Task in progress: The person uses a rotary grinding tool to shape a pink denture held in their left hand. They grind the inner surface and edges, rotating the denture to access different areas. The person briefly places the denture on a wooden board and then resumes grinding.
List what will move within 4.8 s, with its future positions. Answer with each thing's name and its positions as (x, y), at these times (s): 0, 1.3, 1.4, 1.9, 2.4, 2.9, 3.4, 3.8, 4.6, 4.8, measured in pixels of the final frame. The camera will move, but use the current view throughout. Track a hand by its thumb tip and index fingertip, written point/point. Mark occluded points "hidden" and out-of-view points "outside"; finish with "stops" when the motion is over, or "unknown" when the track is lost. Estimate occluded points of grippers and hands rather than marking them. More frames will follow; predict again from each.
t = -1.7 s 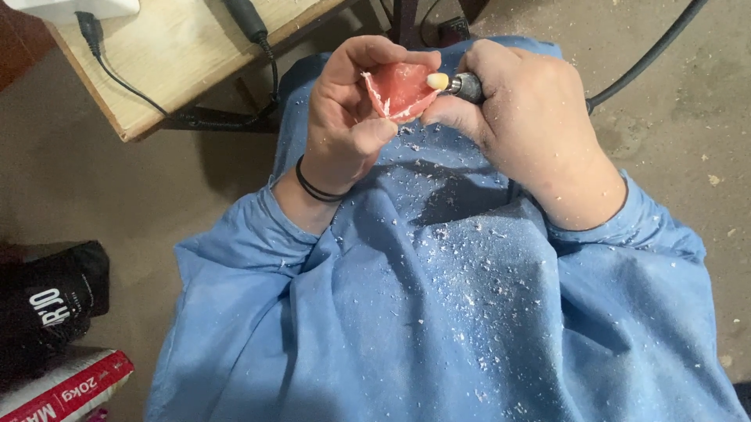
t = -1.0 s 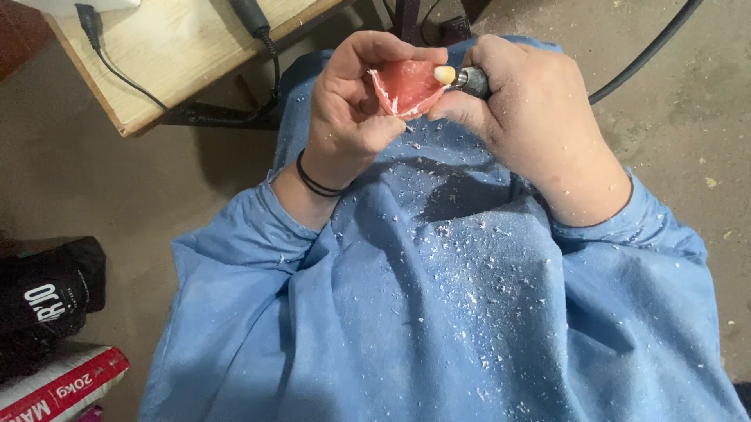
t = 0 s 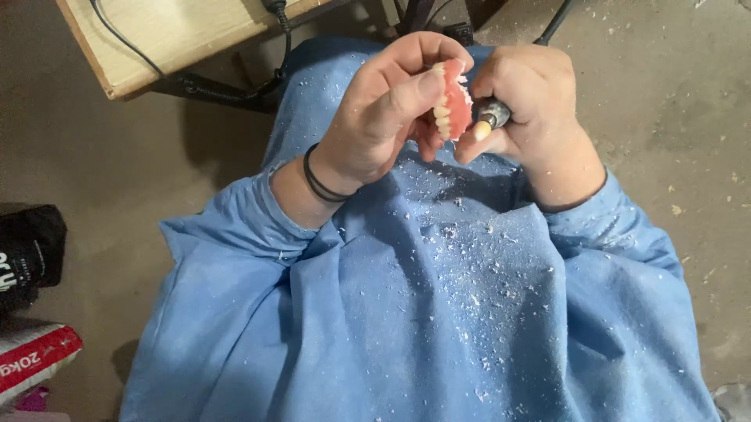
pink denture: (452, 101) (436, 68) (438, 69) (444, 81) (443, 79) (446, 62) (440, 65) (443, 77) (434, 69) (442, 84)
rotary grinder with cream bit and thick cable: (494, 114) (533, 75) (520, 91) (499, 99) (494, 94) (480, 85) (479, 84) (497, 65) (481, 85) (497, 73)
left hand: (443, 77)/(466, 69) (439, 109)/(443, 26) (446, 112)/(438, 34) (463, 107)/(437, 64) (471, 91)/(445, 64) (460, 57)/(463, 66) (427, 58)/(447, 64) (443, 81)/(445, 73) (445, 89)/(436, 62) (443, 98)/(443, 75)
right hand: (469, 152)/(481, 101) (494, 102)/(510, 75) (473, 122)/(504, 90) (444, 134)/(500, 93) (443, 120)/(499, 90) (433, 86)/(505, 87) (427, 102)/(505, 86) (434, 109)/(506, 54) (432, 107)/(498, 76) (444, 109)/(492, 64)

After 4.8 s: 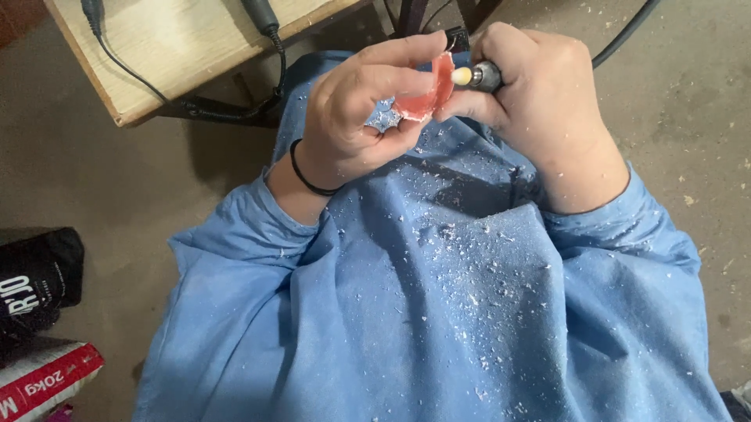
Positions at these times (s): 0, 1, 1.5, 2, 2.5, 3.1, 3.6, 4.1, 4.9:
pink denture: (429, 90) (430, 99) (439, 100) (440, 105) (434, 102) (422, 114) (421, 97) (429, 87) (434, 95)
rotary grinder with cream bit and thick cable: (486, 76) (490, 85) (491, 86) (492, 85) (486, 90) (483, 86) (486, 88) (489, 95) (482, 93)
left hand: (433, 104)/(428, 82) (430, 113)/(429, 95) (431, 116)/(426, 117) (443, 114)/(438, 119) (431, 109)/(434, 111) (411, 107)/(436, 99) (425, 118)/(436, 56) (436, 118)/(436, 53) (445, 123)/(443, 51)
right hand: (436, 114)/(481, 67) (441, 125)/(478, 84) (440, 122)/(478, 88) (439, 114)/(481, 86) (440, 115)/(484, 89) (429, 125)/(494, 78) (438, 119)/(495, 78) (443, 126)/(503, 85) (447, 143)/(469, 88)

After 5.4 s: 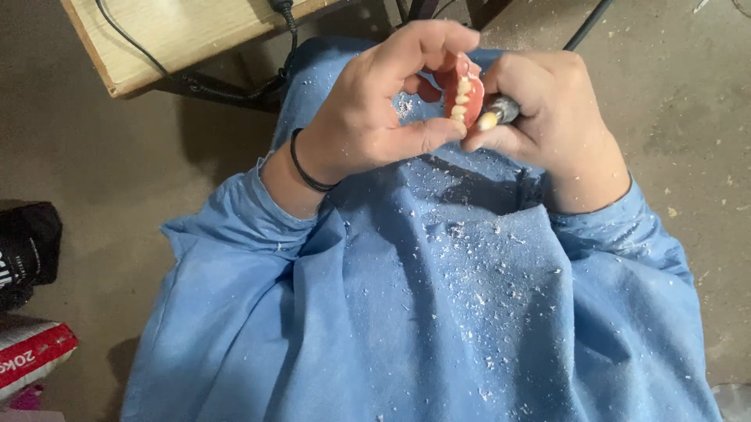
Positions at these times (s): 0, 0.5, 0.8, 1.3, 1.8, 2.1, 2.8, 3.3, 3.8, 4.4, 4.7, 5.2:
pink denture: (465, 94) (459, 109) (454, 105) (455, 101) (468, 81) (464, 69) (407, 43) (381, 73) (341, 25) (325, 5) outside outside
rotary grinder with cream bit and thick cable: (503, 109) (509, 96) (507, 103) (520, 108) (566, 105) (547, 116) (506, 46) (460, 37) (473, 30) hidden hidden hidden
left hand: (462, 132)/(468, 42) (465, 131)/(491, 72) (460, 125)/(478, 66) (462, 94)/(480, 52) (481, 127)/(474, 30) (468, 116)/(464, 16) (390, 48)/(416, 7) (356, 37)/(377, 58) outside outside outside outside
right hand: (467, 147)/(489, 103) (470, 139)/(512, 97) (466, 142)/(495, 95) (461, 110)/(473, 99) (496, 95)/(501, 94) (482, 94)/(495, 100) (513, 46)/(506, 32) (475, 34)/(474, 8) (467, 34)/(479, 36) (336, 16)/(355, 2) outside (303, 15)/outside

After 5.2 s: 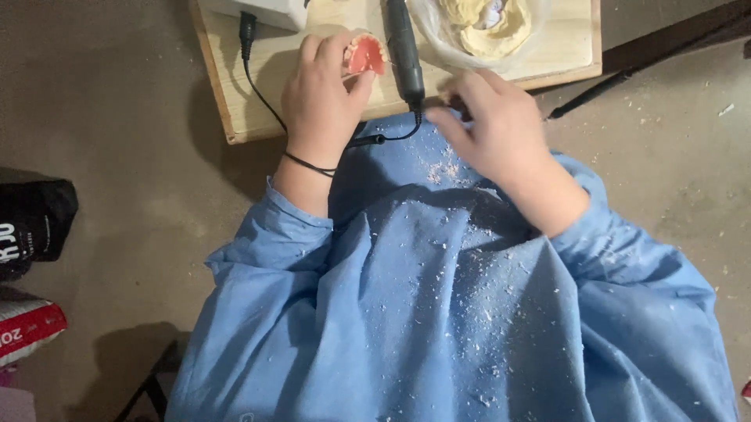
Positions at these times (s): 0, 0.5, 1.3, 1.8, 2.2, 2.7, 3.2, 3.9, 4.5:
slim gray handpiece with coiled cord: (402, 49) (415, 25) (436, 175) (473, 140) (505, 188) (539, 138) (538, 138) (560, 151) (540, 170)
dark gray grinding bit: hidden hidden (395, 164) (430, 102) (472, 177) (443, 83) (428, 31) (429, 36) (430, 43)
pink grinding bit: hidden (398, 26) (398, 26) (398, 26) (398, 26) hidden hidden (499, 57) (572, 195)
left hand: (366, 68)/(353, 41) (359, 90)/(343, 50) (503, 225)/(502, 227) (545, 181)/(556, 187) (528, 253)/(584, 218) (414, 27)/(382, 6) (416, 17)/(405, 40) (496, 75)/(505, 78) (574, 185)/(566, 171)
right hand: (430, 111)/(452, 95) (408, 65)/(429, 27) (438, 212)/(430, 168) (460, 196)/(464, 138) (499, 243)/(490, 219) (525, 201)/(536, 184) (522, 198)/(545, 188) (538, 196)/(550, 163) (522, 209)/(534, 174)

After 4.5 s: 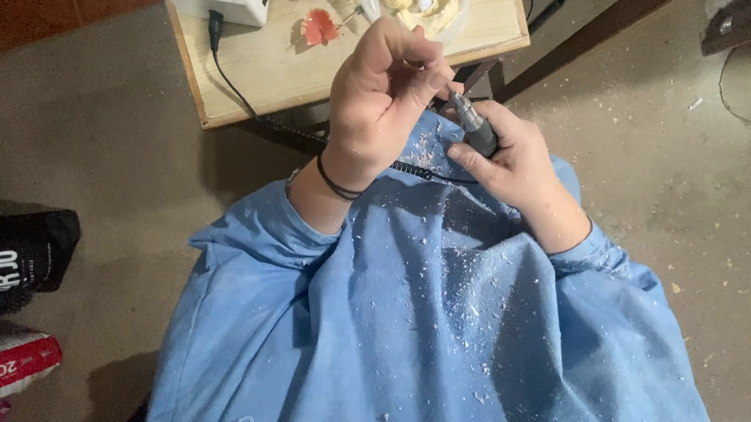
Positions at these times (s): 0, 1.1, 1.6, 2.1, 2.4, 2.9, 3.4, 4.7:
pink denture: (318, 27) (318, 27) (318, 27) (327, 34) (417, 89) (469, 140) (488, 143) (473, 143)
slim gray handpiece with coiled cord: (475, 127) (512, 113) (509, 127) (494, 130) (499, 134) (497, 152) (550, 156) (537, 161)
pink grinding bit: (441, 81) (529, 42) (527, 77) (504, 93) (506, 115) (510, 154) (583, 153) (556, 165)
right hand: (450, 149)/(458, 117) (491, 126)/(488, 104) (484, 128)/(494, 132) (470, 131)/(468, 119) (474, 132)/(472, 130) (497, 171)/(495, 160) (504, 139)/(513, 135) (483, 166)/(509, 135)

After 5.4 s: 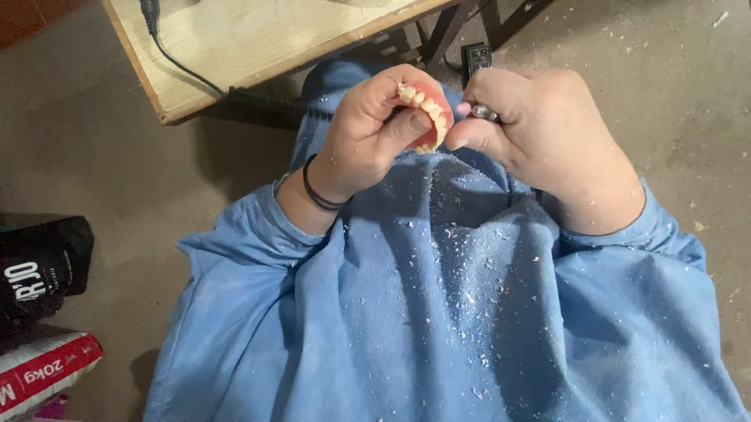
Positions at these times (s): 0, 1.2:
slim gray handpiece with coiled cord: (486, 113) (471, 117)
pink grinding bit: (464, 109) (446, 116)
right hand: (448, 140)/(484, 118) (434, 128)/(484, 120)

